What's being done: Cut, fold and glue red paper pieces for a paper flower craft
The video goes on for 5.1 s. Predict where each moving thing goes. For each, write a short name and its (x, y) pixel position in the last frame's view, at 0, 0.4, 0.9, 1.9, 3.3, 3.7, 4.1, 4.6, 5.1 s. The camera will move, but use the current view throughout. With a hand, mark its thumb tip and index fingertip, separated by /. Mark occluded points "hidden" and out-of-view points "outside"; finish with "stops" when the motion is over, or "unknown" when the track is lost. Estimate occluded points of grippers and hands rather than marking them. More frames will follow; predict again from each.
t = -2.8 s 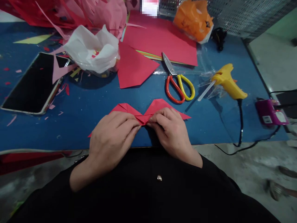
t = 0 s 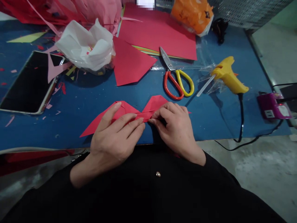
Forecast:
left hand: (140, 129)/(147, 126) (143, 132)/(149, 122) (155, 138)/(153, 123) (153, 134)/(152, 119) (151, 133)/(153, 120) (136, 129)/(142, 123) (127, 119)/(127, 125) (117, 119)/(118, 126) (101, 121)/(103, 128)
right hand: (150, 117)/(154, 120) (153, 116)/(156, 119) (159, 115)/(161, 118) (179, 110)/(184, 113) (178, 132)/(194, 106) (145, 137)/(143, 112) (142, 139)/(138, 122) (139, 141)/(136, 122) (140, 142)/(133, 123)

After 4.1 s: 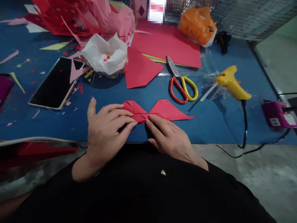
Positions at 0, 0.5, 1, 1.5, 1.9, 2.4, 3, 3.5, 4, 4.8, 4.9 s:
left hand: (136, 117)/(134, 124) (127, 117)/(126, 124) (113, 118)/(113, 125) (114, 134)/(119, 126) (140, 143)/(140, 126) (128, 139)/(128, 125) (100, 135)/(94, 120) (136, 133)/(142, 126) (141, 124)/(145, 123) (143, 120)/(144, 121) (143, 121)/(144, 121)
right hand: (148, 138)/(145, 122) (145, 139)/(143, 121) (145, 140)/(140, 122) (145, 139)/(140, 121) (145, 139)/(140, 122) (146, 139)/(141, 122) (146, 139)/(141, 122) (163, 135)/(159, 120) (159, 121)/(152, 122) (153, 116)/(150, 118) (152, 116)/(149, 119)

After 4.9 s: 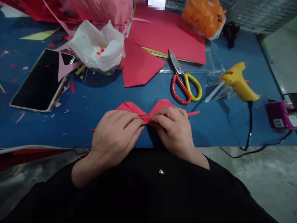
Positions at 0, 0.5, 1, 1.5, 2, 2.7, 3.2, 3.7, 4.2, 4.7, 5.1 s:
left hand: (143, 125)/(144, 124) (142, 118)/(141, 122) (141, 117)/(140, 122) (143, 125)/(150, 118) (145, 127)/(151, 118) (144, 127)/(150, 122) (142, 124)/(148, 124) (142, 123)/(151, 121) (146, 120)/(148, 118) (145, 117)/(145, 115) (146, 117)/(147, 116)
right hand: (153, 119)/(150, 122) (152, 118)/(152, 120) (153, 117)/(152, 118) (154, 116)/(154, 120) (157, 115)/(157, 120) (160, 117)/(161, 121) (155, 119)/(149, 119) (152, 118)/(150, 121) (152, 118)/(152, 121) (152, 118)/(152, 122) (152, 117)/(153, 119)

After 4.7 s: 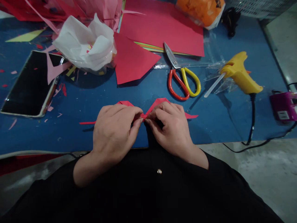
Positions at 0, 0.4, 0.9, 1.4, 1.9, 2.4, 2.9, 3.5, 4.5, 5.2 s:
left hand: (140, 117)/(141, 114) (141, 117)/(143, 116) (145, 134)/(145, 119) (153, 137)/(149, 120) (159, 140)/(154, 119) (157, 139)/(154, 119) (156, 137)/(153, 119) (154, 136)/(153, 118) (128, 120)/(129, 122) (114, 115)/(111, 121)
right hand: (148, 117)/(149, 121) (149, 116)/(149, 119) (155, 115)/(157, 119) (159, 115)/(161, 119) (163, 114)/(164, 119) (184, 112)/(186, 115) (208, 109)/(207, 112) (151, 145)/(154, 120) (146, 139)/(143, 122) (137, 141)/(134, 121)

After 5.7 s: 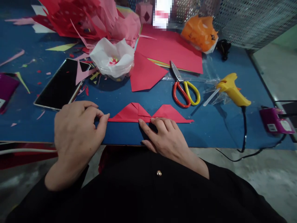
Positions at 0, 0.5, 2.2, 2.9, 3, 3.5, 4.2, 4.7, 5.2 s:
yellow hot glue gun: (232, 89) (232, 89) (232, 89) (229, 84) (236, 80) (206, 123) (181, 138) stops
left hand: (106, 113)/(102, 119) (145, 141)/(146, 123) (107, 134)/(108, 115) (150, 122)/(152, 118) (149, 123)/(152, 118) (145, 125)/(147, 124) (143, 127)/(146, 127) stops
right hand: (142, 140)/(140, 121) (143, 139)/(142, 121) (189, 130)/(186, 119) (231, 95)/(234, 86) (235, 95)/(242, 83) (196, 133)/(191, 123) (173, 143)/(181, 145) stops

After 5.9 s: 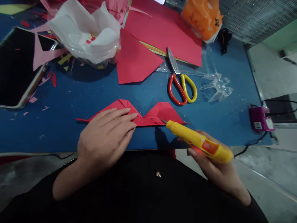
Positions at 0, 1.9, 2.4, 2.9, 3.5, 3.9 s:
folded red paper piece with two peaks: (142, 119) hidden hidden (146, 114) (147, 115) (151, 119)
yellow hot glue gun: (197, 141) (219, 146) (219, 146) (219, 147) (254, 150) (231, 151)
right hand: (187, 147)/(186, 145) (205, 149)/(213, 157) (206, 150)/(210, 156) (205, 150)/(210, 155) (229, 152)/(221, 151) (209, 153)/(198, 146)

